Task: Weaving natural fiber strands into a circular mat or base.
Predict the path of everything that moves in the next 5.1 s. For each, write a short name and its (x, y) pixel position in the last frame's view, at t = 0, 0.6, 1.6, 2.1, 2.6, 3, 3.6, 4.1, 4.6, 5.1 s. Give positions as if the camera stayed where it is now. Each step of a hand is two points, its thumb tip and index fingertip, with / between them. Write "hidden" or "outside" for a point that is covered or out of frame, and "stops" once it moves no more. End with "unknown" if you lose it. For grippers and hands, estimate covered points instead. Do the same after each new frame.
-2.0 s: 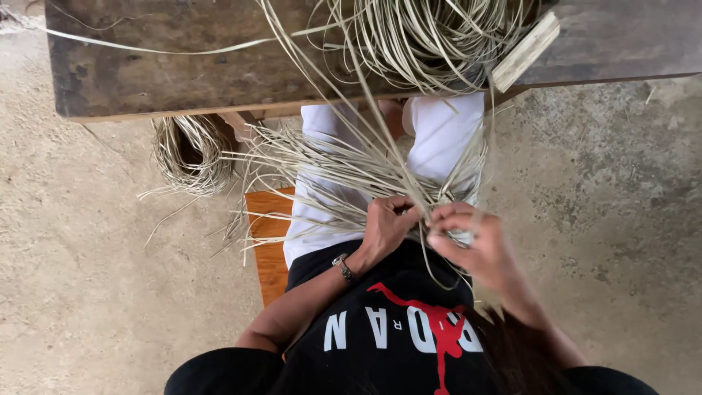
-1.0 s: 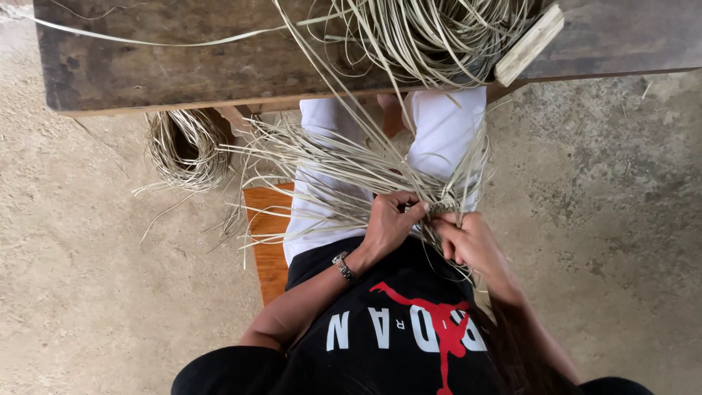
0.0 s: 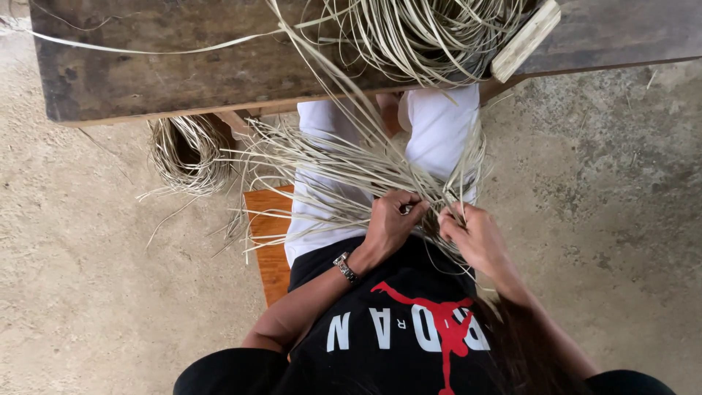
partly woven fiber piece with loose strands: (428, 200) (430, 201) (433, 203) (431, 200) (431, 199) (432, 200) (432, 198) (433, 197) (445, 203) (439, 201)
left hand: (428, 203)/(425, 201) (425, 202)/(423, 204) (426, 206)/(422, 214) (436, 208)/(429, 213) stops
right hand: (441, 221)/(441, 223) (445, 194)/(444, 183) (442, 229)/(441, 250) (443, 205)/(440, 204) (442, 203)/(439, 197) (440, 199)/(446, 202) (430, 200)/(440, 202) (434, 200)/(444, 200) (454, 232)/(464, 235) (434, 227)/(444, 258)

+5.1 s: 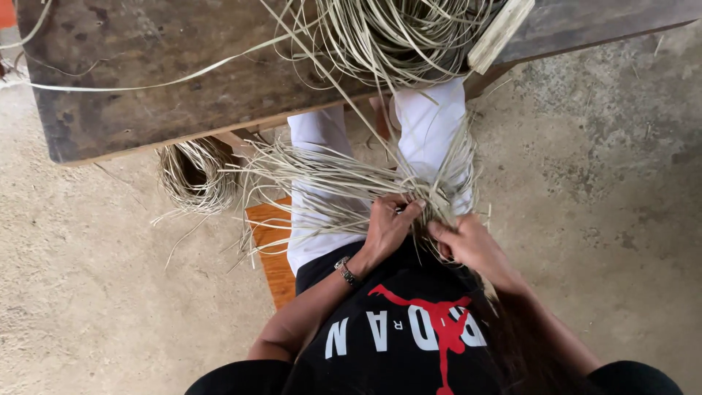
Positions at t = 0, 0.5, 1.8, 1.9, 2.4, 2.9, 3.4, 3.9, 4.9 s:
partly woven fiber piece with loose strands: (428, 201) (426, 200) (432, 202) (431, 201) (427, 205) (431, 205) (427, 204) (426, 200) (444, 188)
left hand: (420, 202)/(420, 216) (429, 207)/(423, 217) (424, 206)/(418, 220) (426, 206)/(421, 218) (432, 210)/(422, 218) (426, 202)/(423, 215) (436, 210)/(434, 218) (442, 207)/(436, 208) (439, 190)/(434, 199)
right hand: (426, 227)/(439, 257) (433, 210)/(436, 215) (432, 227)/(440, 256) (435, 219)/(444, 240) (426, 194)/(438, 203) (435, 195)/(457, 200) (418, 191)/(440, 199) (422, 180)/(435, 192) (426, 226)/(437, 215)

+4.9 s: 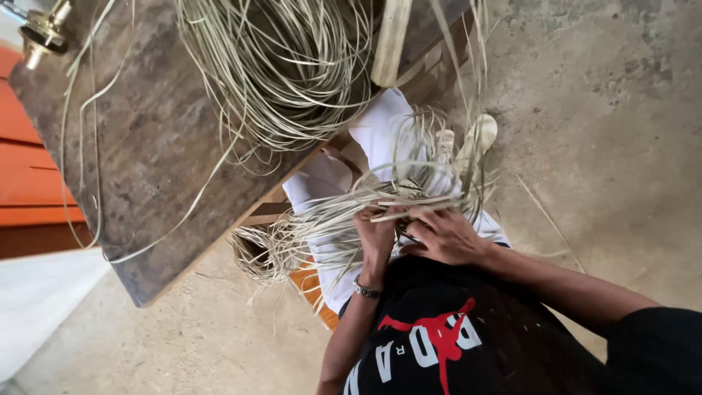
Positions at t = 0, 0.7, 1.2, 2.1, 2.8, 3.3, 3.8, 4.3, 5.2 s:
partly woven fiber piece with loose strands: (404, 200) (406, 206) (391, 206) (387, 206) (391, 210) (391, 211) (390, 208) (402, 195) (408, 204)
left hand: (401, 204)/(401, 214) (301, 169)/(303, 176) (179, 176)/(197, 186) (388, 196)/(391, 210) (389, 194)/(395, 204) (391, 196)/(395, 202) (393, 192)/(397, 208) (402, 195)/(402, 193) (406, 200)/(410, 202)
right hand: (402, 242)/(408, 228) (431, 234)/(434, 233) (489, 255)/(490, 241) (377, 184)/(379, 182) (378, 190)/(379, 189) (376, 189)/(379, 190) (390, 206)/(401, 198) (415, 229)/(419, 228) (386, 185)/(392, 185)

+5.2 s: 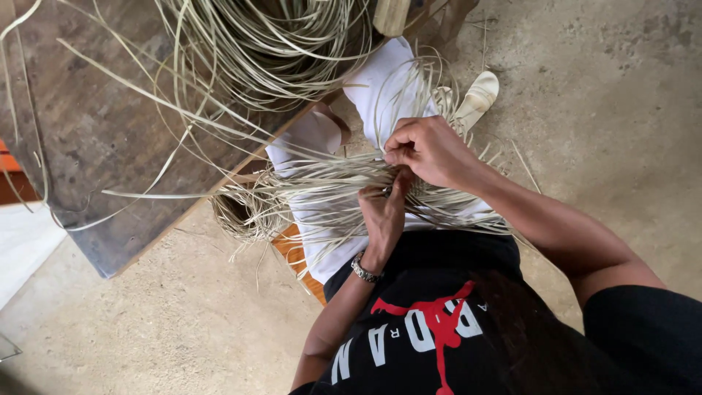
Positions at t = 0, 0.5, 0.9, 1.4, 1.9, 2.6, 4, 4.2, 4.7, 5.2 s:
left hand: (406, 178)/(409, 179) (412, 180)/(411, 173) (414, 181)/(410, 173) (413, 181)/(408, 174) (399, 176)/(404, 194) (401, 176)/(403, 197) (405, 188)/(410, 182) stops
right hand: (386, 161)/(392, 162) (387, 158)/(394, 160) (384, 157)/(391, 157) (382, 156)/(386, 157) (375, 159)/(381, 160) (385, 155)/(387, 159) (392, 159)/(395, 160) (390, 163)/(395, 166) (389, 157)/(399, 157) (395, 150)/(401, 145)

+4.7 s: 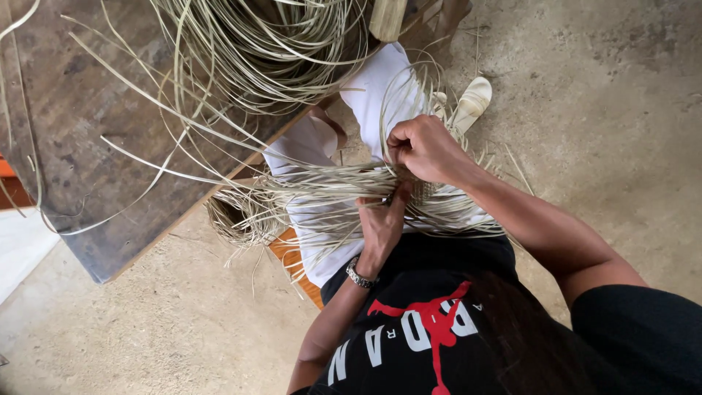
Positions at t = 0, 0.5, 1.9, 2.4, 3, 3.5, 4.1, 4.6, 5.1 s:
partly woven fiber piece with loose strands: (406, 188) (407, 184) (383, 208) (383, 211) (390, 206) (381, 205) (368, 220) (388, 201) (390, 195)
left hand: (409, 187)/(405, 179) (406, 180)/(407, 182) (364, 236)/(355, 221) (377, 207)/(377, 212) (379, 189)/(372, 217) (349, 179)/(360, 207) (96, 176)/(85, 187) (273, 260)/(262, 252) (385, 207)/(373, 213)
right hand: (385, 159)/(395, 160) (391, 152)/(397, 148) (401, 221)/(409, 221) (376, 196)/(374, 191) outside (391, 229)/(411, 240) (396, 229)/(414, 234) (388, 223)/(410, 238) (398, 220)/(412, 234)

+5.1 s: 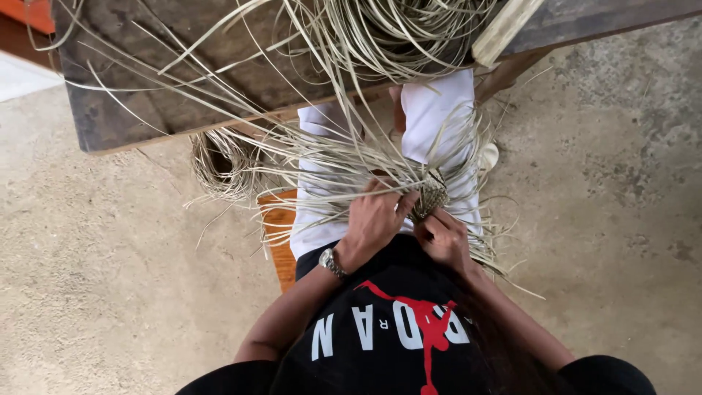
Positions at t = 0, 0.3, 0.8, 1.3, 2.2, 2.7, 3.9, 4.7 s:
partly woven fiber piece with loose strands: (423, 193) (418, 198) (419, 197) (415, 197) (406, 198) (406, 199) (407, 199) (402, 203)
left hand: (419, 200)/(400, 203) (404, 216)/(387, 225) (395, 189)/(389, 190) (398, 196)/(398, 196) (399, 203)/(401, 200) (396, 202)/(399, 200) (399, 202)/(400, 203) (398, 199)/(401, 198)
right hand: (419, 218)/(425, 236) (415, 218)/(426, 236) (413, 218)/(426, 233) (417, 219)/(427, 232) (401, 220)/(399, 221) (409, 216)/(408, 209) (421, 212)/(416, 211) (396, 196)/(403, 190)

